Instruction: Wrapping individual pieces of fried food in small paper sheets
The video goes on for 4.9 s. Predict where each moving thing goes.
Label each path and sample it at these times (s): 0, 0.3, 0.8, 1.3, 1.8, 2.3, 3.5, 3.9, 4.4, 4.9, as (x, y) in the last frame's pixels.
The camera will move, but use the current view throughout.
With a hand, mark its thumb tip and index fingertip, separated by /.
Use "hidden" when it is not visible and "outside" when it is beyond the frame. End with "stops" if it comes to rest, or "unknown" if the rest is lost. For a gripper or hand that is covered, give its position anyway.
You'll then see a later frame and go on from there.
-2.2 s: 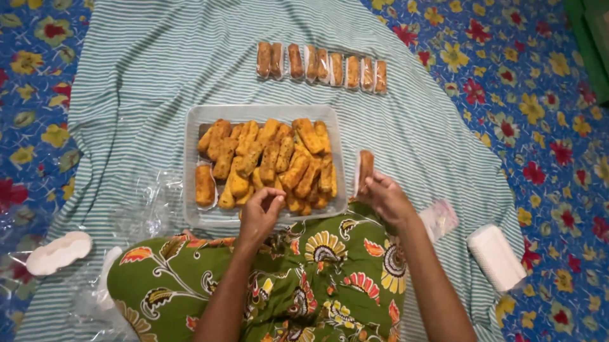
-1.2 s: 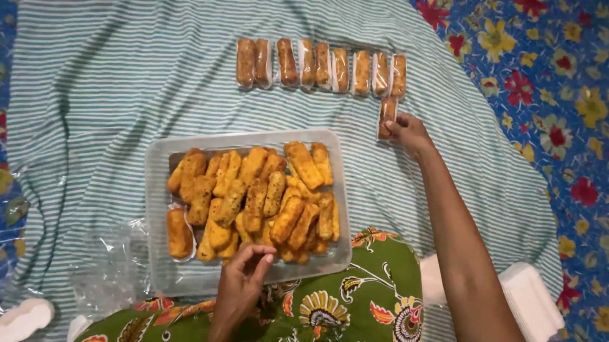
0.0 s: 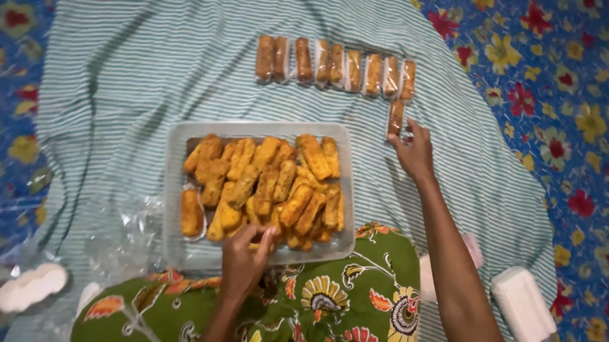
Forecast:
clear plastic film: hidden hidden hidden hidden (90, 264) (38, 271) outside hidden hidden hidden
left hand: (271, 233)/(273, 231) (269, 221)/(263, 223) (256, 229)/(257, 220) (76, 230)/(74, 224) (99, 249)/(102, 240) (13, 244)/(8, 241) outside (40, 304)/(35, 298) (27, 327)/(27, 329) outside
right hand: (390, 137)/(406, 120) (376, 181)/(382, 164) (385, 203)/(385, 191) (383, 202)/(384, 189) (382, 204)/(382, 192) (382, 205)/(382, 193) (382, 206)/(385, 195) stops

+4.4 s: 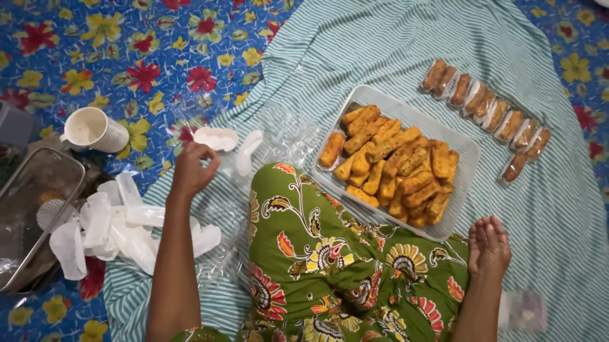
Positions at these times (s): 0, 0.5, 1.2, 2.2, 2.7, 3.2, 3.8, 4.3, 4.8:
clear plastic sleeve: hidden (187, 135) (355, 225) (416, 220) (409, 217) (406, 212) (414, 214) (419, 205) (409, 207)
left hand: (217, 159)/(215, 161) (163, 132)/(161, 134) (356, 204)/(355, 196) (219, 157)/(217, 150) (340, 163)/(339, 151) (409, 228)/(415, 201) (408, 225)/(410, 207) (406, 221)/(407, 201) (391, 222)/(396, 201)
right hand: (489, 224)/(494, 220) (491, 225)/(495, 220) (395, 213)/(383, 194) (435, 220)/(430, 215) (433, 222)/(427, 213) (423, 221)/(419, 212) (428, 223)/(430, 215) (411, 232)/(420, 218) (408, 243)/(420, 224)

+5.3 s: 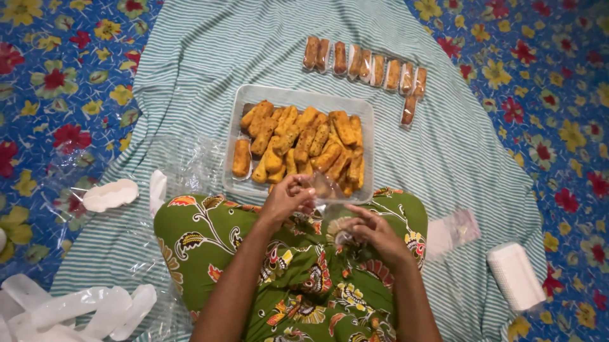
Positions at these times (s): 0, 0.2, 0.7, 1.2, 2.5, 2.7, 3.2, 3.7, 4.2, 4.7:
clear plastic sleeve: (335, 209) (355, 225) (382, 219) stops
white paper liner: (158, 192) (158, 192) (158, 192) (158, 192) (158, 192) (158, 192) (134, 183) (107, 199) (232, 214) (240, 214)
clear plastic film: hidden hidden hidden hidden hidden hidden (146, 173) (126, 218) (224, 245) (234, 241)
left hand: (313, 191)/(306, 177) (312, 190)/(304, 176) (302, 179)/(295, 176) (336, 204)/(330, 170) (118, 201)/(113, 197) (150, 203)/(138, 202) (129, 201)/(127, 192) (98, 209)/(99, 197) (194, 215)/(200, 207) (204, 255)/(200, 241)
right hand: (350, 233)/(344, 206) (375, 233)/(367, 219) (405, 217)/(410, 198) (332, 190)/(330, 171) (293, 226)/(287, 210) (288, 230)/(282, 218) (295, 224)/(289, 215) (263, 221)/(256, 206) (249, 191)/(242, 179) (259, 195)/(253, 187)

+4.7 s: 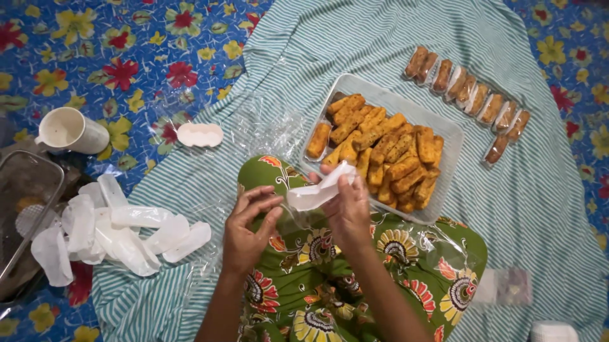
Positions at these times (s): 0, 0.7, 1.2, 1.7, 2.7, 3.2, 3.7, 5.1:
white paper liner: (321, 189) (272, 214) (227, 227) (167, 149) (416, 194) (400, 204) (345, 117) (341, 111)
clear plastic film: (306, 211) (273, 225) (269, 229) (247, 248) hidden hidden hidden hidden
left hand: (281, 212)/(282, 200) (243, 219)/(238, 213) (195, 232)/(197, 226) (166, 184)/(152, 168) (401, 188)/(394, 188) (405, 206)/(396, 194) (348, 116)/(337, 108) (333, 99)/(334, 104)
right hand: (345, 178)/(339, 169) (309, 202)/(308, 195) (285, 213)/(285, 206) (264, 237)/(247, 228) (421, 189)/(421, 181) (405, 190)/(400, 186) (399, 162)/(403, 150) (375, 151)/(365, 136)

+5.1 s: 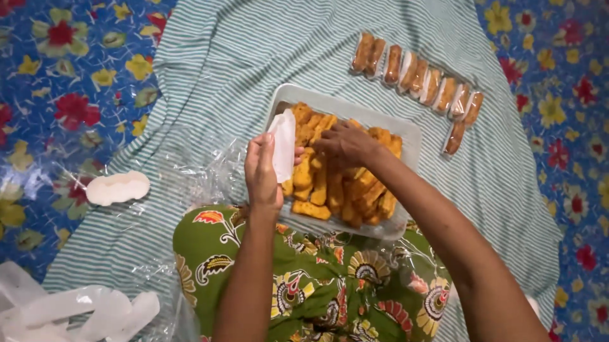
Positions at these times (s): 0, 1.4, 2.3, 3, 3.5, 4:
white paper liner: (282, 144) (316, 161) (326, 184) (328, 172) (342, 192) (348, 208)
speckled fried snack piece: hidden (323, 175) (329, 186) (328, 178) (336, 192) (344, 209)
left hand: (269, 134)/(273, 136) (311, 170)/(317, 160) (320, 170)/(326, 165) (323, 167)/(324, 166) (345, 193)/(341, 179) (351, 214)/(348, 192)
right hand: (331, 162)/(318, 148) (316, 190)/(322, 185) (324, 194)/(335, 178) (329, 181)/(337, 161) (362, 188)/(354, 181) (355, 216)/(357, 206)

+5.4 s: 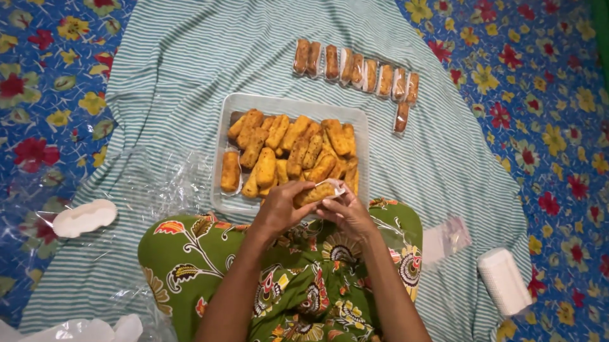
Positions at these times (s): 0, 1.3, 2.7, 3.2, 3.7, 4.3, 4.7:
clear plastic sleeve: (388, 233) hidden (381, 238) (370, 237) (369, 236) (370, 239) (363, 234)
white paper liner: (321, 192) (323, 204) (300, 177) (311, 190) (324, 220) (330, 226) (332, 223)
speckled fried snack piece: (316, 194) (320, 204) (298, 177) (307, 189) (321, 218) (328, 225) (330, 222)
left hand: (315, 207)/(317, 184) (318, 218)/(321, 195) (299, 188)/(295, 170) (305, 201)/(304, 181) (312, 228)/(320, 210) (318, 234)/(327, 218) (323, 233)/(334, 210)
right hand: (324, 202)/(328, 181) (342, 204)/(345, 184) (363, 234)/(366, 216) (352, 243)/(338, 229) (353, 237)/(352, 225) (362, 232)/(357, 226) (356, 232)/(348, 227)

